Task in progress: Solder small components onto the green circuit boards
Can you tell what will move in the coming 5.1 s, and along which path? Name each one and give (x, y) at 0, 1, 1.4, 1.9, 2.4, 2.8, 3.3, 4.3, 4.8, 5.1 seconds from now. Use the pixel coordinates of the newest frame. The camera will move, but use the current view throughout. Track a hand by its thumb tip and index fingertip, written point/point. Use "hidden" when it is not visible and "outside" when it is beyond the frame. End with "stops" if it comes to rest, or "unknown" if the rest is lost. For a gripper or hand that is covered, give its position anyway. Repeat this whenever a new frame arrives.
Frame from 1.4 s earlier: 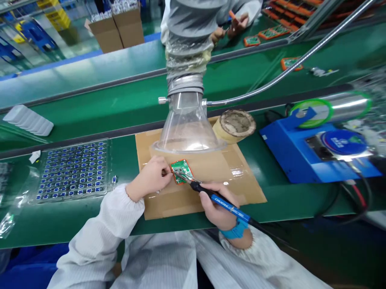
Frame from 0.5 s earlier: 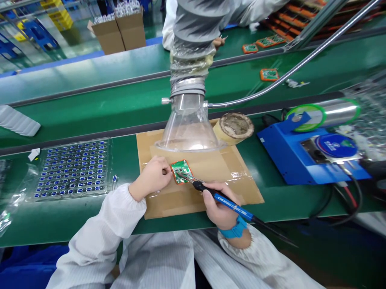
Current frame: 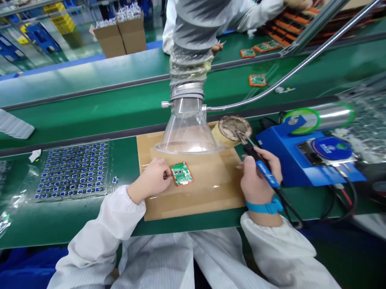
blue and black soldering iron: (261, 165) (263, 182) (248, 188) (235, 191) (193, 182) (193, 181) (195, 184) hidden hidden (223, 181)
green circuit board in orange case: (182, 173) (56, 116) stops
green circuit board in orange case: (258, 80) (258, 80) (258, 80) (258, 80) (258, 80) (258, 80) (258, 80) (258, 80) (222, 116) (200, 139)
small blue wired component: hidden hidden hidden hidden (169, 177) (172, 176) (172, 178) (190, 187) stops
left hand: (168, 176)/(168, 180) (123, 185)/(125, 184) (121, 192)/(124, 195) (126, 175)/(128, 173) (177, 187)/(175, 190) (175, 182)/(174, 186) (176, 185)/(175, 189) (162, 179)/(163, 173) unknown
right hand: (253, 159)/(259, 153) (247, 173)/(249, 166) (233, 181)/(235, 173) (215, 183)/(219, 175) (175, 184)/(180, 170) (176, 179)/(181, 169) (176, 182)/(179, 172) unknown

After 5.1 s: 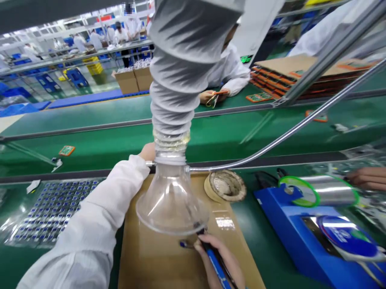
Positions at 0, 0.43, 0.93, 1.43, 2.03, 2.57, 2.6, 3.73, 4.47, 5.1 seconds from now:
blue and black soldering iron: (212, 257) (211, 273) (198, 270) (198, 259) (222, 280) (220, 279) (220, 279) hidden (247, 281) (237, 279)
green circuit board in orange case: (156, 244) (143, 256) outside (164, 259) (166, 240) (168, 236) (168, 236) (169, 238) (151, 243) (60, 161)
right hand: (197, 245)/(198, 239) (195, 260)/(195, 249) (181, 256)/(181, 246) (183, 246)/(186, 232) (207, 271)/(205, 264) (203, 268)/(202, 261) (203, 267)/(202, 261) unknown

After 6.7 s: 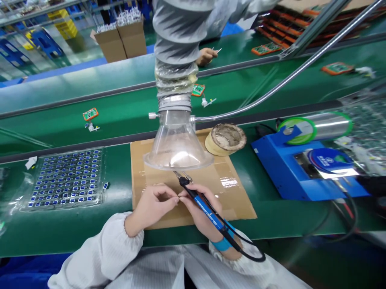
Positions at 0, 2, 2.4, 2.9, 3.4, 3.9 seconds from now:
blue and black soldering iron: (200, 202) (227, 195) (217, 201) (198, 203) (217, 210) (212, 215)
green circuit board in orange case: (198, 90) hidden (176, 188) (175, 189) (179, 185) (178, 182)
small blue wired component: (178, 197) (193, 193) (193, 193) hidden hidden hidden
right hand: (181, 197)/(186, 187) (212, 190)/(214, 185) (199, 192)/(202, 187) (182, 193)/(184, 188) (199, 199)/(201, 191) (197, 206)/(198, 203)

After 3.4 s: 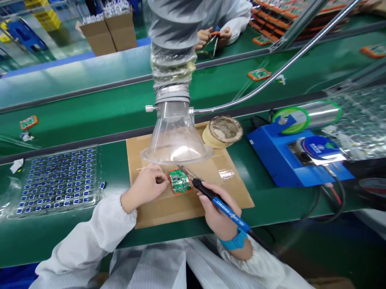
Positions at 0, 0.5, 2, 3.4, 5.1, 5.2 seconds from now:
blue and black soldering iron: (218, 203) (214, 209) (240, 199) (269, 192) (241, 188) (242, 191)
green circuit board in orange case: (180, 181) (180, 180) (180, 181) (180, 182) (92, 113) (92, 113)
right hand: (200, 194)/(201, 186) (198, 201)/(199, 198) (222, 190)/(221, 188) (247, 180)/(248, 176) (223, 180)/(227, 171) (222, 182)/(227, 172)

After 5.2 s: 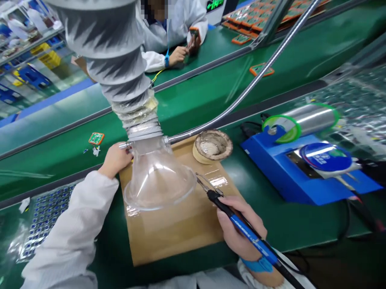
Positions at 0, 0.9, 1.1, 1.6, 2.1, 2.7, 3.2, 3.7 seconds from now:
blue and black soldering iron: (238, 222) (175, 241) (179, 240) (182, 241) (179, 235) (198, 239) (189, 239) (189, 242)
green circuit board in orange case: hidden (147, 226) (149, 226) (140, 238) (137, 232) (147, 215) stops
small blue wired component: hidden (98, 236) (107, 231) (119, 238) (132, 248) hidden hidden hidden
right hand: (216, 210)/(218, 200) (170, 237)/(159, 223) (171, 235)/(163, 220) (166, 239)/(166, 222) (158, 231)/(161, 220) (181, 231)/(179, 225) (173, 230)/(172, 227) (173, 231)/(170, 230)

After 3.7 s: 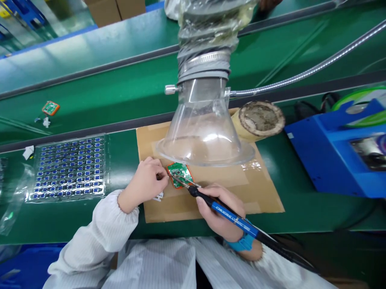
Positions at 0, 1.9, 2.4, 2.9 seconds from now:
blue and black soldering iron: (220, 208) (252, 196) (243, 191) (236, 186)
green circuit board in orange case: (180, 174) (84, 94) stops
left hand: (165, 177)/(161, 185) (98, 129)/(95, 121) (68, 195)/(73, 197) (69, 205)/(76, 208)
right hand: (198, 196)/(199, 195) (239, 189)/(241, 187) unknown

